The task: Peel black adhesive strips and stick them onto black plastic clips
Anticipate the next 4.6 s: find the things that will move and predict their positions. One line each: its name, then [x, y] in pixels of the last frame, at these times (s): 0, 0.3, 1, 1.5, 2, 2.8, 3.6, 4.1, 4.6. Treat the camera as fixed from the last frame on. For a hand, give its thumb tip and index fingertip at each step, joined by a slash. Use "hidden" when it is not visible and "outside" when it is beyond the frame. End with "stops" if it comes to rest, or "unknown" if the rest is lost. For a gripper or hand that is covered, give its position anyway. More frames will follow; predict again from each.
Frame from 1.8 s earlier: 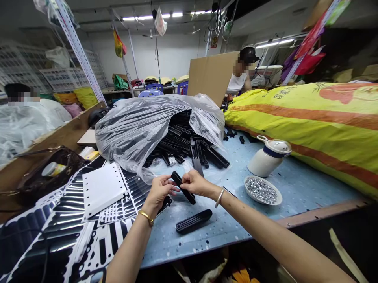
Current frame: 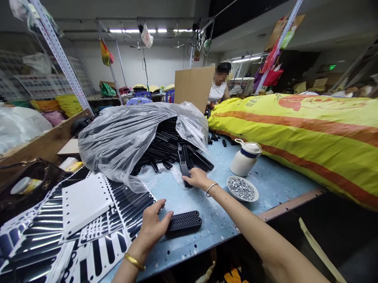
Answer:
black perforated plastic clip: [185, 172] [177, 181] [169, 200] [180, 212] stops
black perforated plastic clip: hidden [181, 160] [181, 160] [181, 160] [181, 156] [177, 204] [180, 209] stops
black perforated plastic clip: hidden hidden hidden hidden hidden hidden [186, 152] [176, 199] [174, 200]
left hand: [170, 212]/[167, 202] [161, 203]/[161, 197] [172, 207]/[172, 207] [179, 225]/[170, 201] [163, 199]/[162, 196] [159, 197]/[163, 194] [166, 200]/[168, 199] [162, 198]/[161, 194] [167, 204]/[167, 198]
right hand: [184, 176]/[190, 178] [181, 186]/[182, 183] unknown

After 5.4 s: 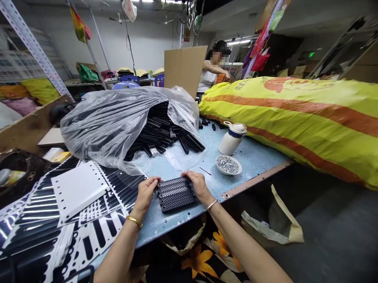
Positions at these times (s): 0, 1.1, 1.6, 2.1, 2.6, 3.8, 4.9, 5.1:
pinch of small silver metal rings: hidden hidden hidden hidden hidden hidden [231, 162] [218, 168]
left hand: [159, 179]/[162, 179] [158, 181]/[158, 175] [158, 180]/[158, 176] [157, 229]/[154, 215] [158, 224]/[153, 209] [160, 214]/[155, 202] [161, 211]/[157, 199] [161, 211]/[158, 199]
right hand: [187, 169]/[181, 177] [190, 167]/[182, 174] [186, 170]/[180, 175] [195, 165]/[188, 170] [193, 173]/[193, 173] [227, 167]/[228, 165] [228, 162]/[227, 165] unknown

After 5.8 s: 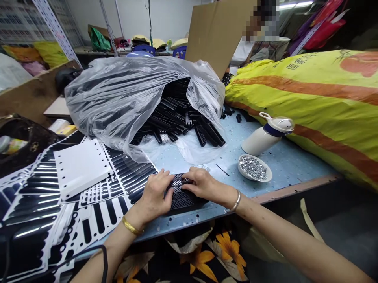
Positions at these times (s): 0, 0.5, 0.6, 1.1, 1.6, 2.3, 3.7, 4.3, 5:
left hand: [170, 188]/[176, 177] [180, 184]/[186, 184] [180, 185]/[187, 184] [176, 182]/[183, 183] [173, 177]/[178, 179] [165, 184]/[178, 177] stops
right hand: [183, 186]/[182, 183] [192, 181]/[189, 183] [191, 183]/[188, 185] [194, 174]/[192, 177] [202, 181]/[191, 175] [203, 185]/[194, 175] [205, 178]/[198, 176] [199, 175]/[198, 175] [198, 174]/[199, 175]

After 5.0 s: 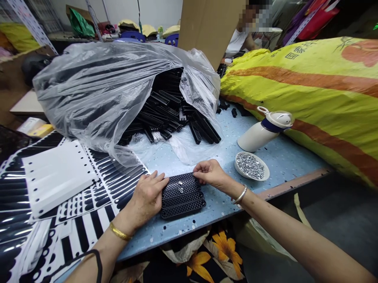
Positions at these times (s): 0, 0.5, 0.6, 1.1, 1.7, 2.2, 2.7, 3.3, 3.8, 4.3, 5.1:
left hand: [158, 188]/[171, 180] [145, 194]/[162, 181] [145, 194]/[163, 181] [158, 194]/[174, 181] [165, 193]/[180, 183] [154, 200]/[172, 186] [154, 200]/[171, 187] [154, 199]/[171, 186] [153, 200]/[169, 186] [146, 204]/[163, 187] [152, 195]/[164, 187]
right hand: [194, 175]/[195, 176] [194, 174]/[195, 176] [193, 174]/[194, 177] [196, 181]/[184, 179] [199, 185]/[185, 181] [206, 195]/[188, 182] [212, 192]/[195, 182] [211, 192]/[195, 181] [210, 190]/[193, 181] [212, 193]/[192, 180] [212, 194]/[192, 180]

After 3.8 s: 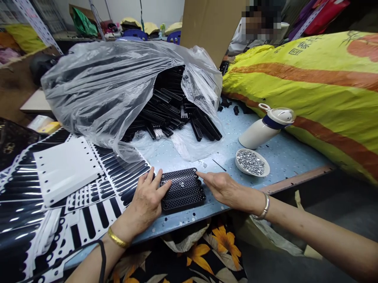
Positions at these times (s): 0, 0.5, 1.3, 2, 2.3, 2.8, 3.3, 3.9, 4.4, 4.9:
left hand: [155, 193]/[171, 180] [148, 197]/[165, 181] [154, 189]/[166, 181] [160, 186]/[166, 183] [160, 182]/[166, 183] [157, 185]/[163, 181] [169, 196]/[181, 182] [170, 196]/[183, 183] [159, 202]/[174, 188] [159, 203]/[174, 188]
right hand: [210, 184]/[193, 176] [212, 188]/[192, 174] [212, 188]/[193, 174] [211, 187]/[194, 174] [209, 186]/[193, 174] [209, 185]/[194, 175] [201, 192]/[182, 184] [205, 195]/[186, 183] [220, 195]/[197, 180] [220, 193]/[198, 181]

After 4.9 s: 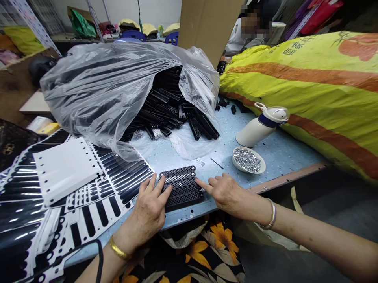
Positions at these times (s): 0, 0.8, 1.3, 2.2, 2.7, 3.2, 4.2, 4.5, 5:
left hand: [157, 201]/[172, 186] [149, 200]/[164, 187] [146, 198]/[164, 187] [147, 194]/[164, 188] [163, 205]/[168, 195] stops
right hand: [217, 190]/[195, 180] [215, 190]/[193, 178] [213, 190]/[193, 178] [204, 186]/[187, 180] [202, 192]/[186, 186] [207, 195]/[188, 185] [222, 184]/[214, 183] [251, 164]/[249, 164] [249, 159]/[246, 163]

